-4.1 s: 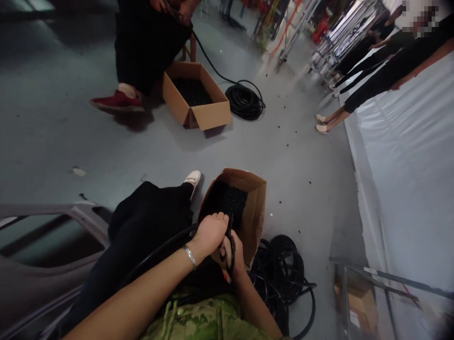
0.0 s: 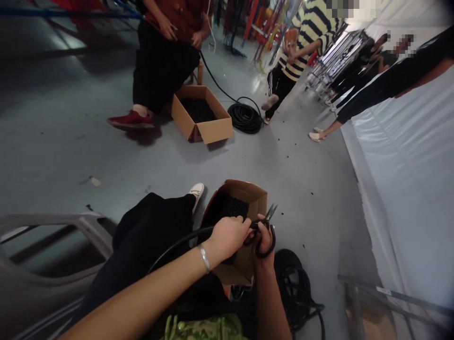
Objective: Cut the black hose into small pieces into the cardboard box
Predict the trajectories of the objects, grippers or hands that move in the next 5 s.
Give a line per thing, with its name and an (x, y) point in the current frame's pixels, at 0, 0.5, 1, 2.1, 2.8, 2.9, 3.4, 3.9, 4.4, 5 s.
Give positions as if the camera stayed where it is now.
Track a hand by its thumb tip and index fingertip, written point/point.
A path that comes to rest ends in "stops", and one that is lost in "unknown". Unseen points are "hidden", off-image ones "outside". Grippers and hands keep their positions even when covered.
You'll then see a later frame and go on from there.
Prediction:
black-handled scissors: (266, 228) (247, 245) (240, 244) (234, 246) (235, 246) (235, 246) (236, 242) (237, 240) (237, 242) (235, 246)
long black hose: (203, 232) (235, 218) (235, 224) (231, 227) (230, 226) (230, 224) (230, 224) (231, 224) (230, 225) (229, 229)
left hand: (249, 229)/(245, 228) (230, 221)/(232, 217) (233, 227)/(234, 223) (229, 228)/(230, 229) (227, 228)/(227, 227) (228, 227)/(228, 225) (229, 226)/(231, 224) (231, 226)/(233, 224) (229, 227)/(232, 225) (227, 231)/(226, 234)
right hand: (260, 222)/(258, 214) (239, 246)/(240, 234) (233, 244)/(233, 232) (229, 247)/(227, 243) (229, 248)/(227, 248) unknown

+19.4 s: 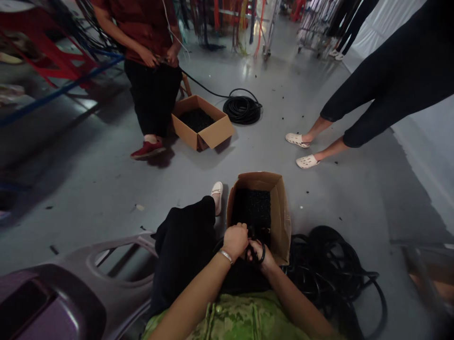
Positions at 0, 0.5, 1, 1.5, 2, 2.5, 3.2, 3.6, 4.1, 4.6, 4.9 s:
black-handled scissors: (255, 247) (261, 229) (257, 233) (255, 233) (255, 231) (256, 231) (257, 236) (256, 240) (255, 244) (261, 236) (258, 236)
long black hose: (248, 230) (246, 212) (249, 213) (248, 214) (248, 213) (249, 215) (249, 218) (249, 220) (249, 224) (250, 217) (249, 217)
left hand: (246, 229)/(244, 230) (244, 215)/(244, 213) (247, 216)/(247, 210) (247, 217)/(248, 211) (247, 216)/(248, 213) (248, 217)/(248, 215) (248, 219)/(246, 221) (249, 223)/(248, 225) (248, 224)/(245, 226) (248, 220)/(247, 220) (248, 220)/(247, 221)
right hand: (247, 238)/(246, 242) (254, 234)/(254, 224) (251, 238)/(250, 228) (251, 238)/(250, 228) (251, 237)/(250, 228) (253, 236)/(251, 229) (252, 239)/(251, 232) unknown

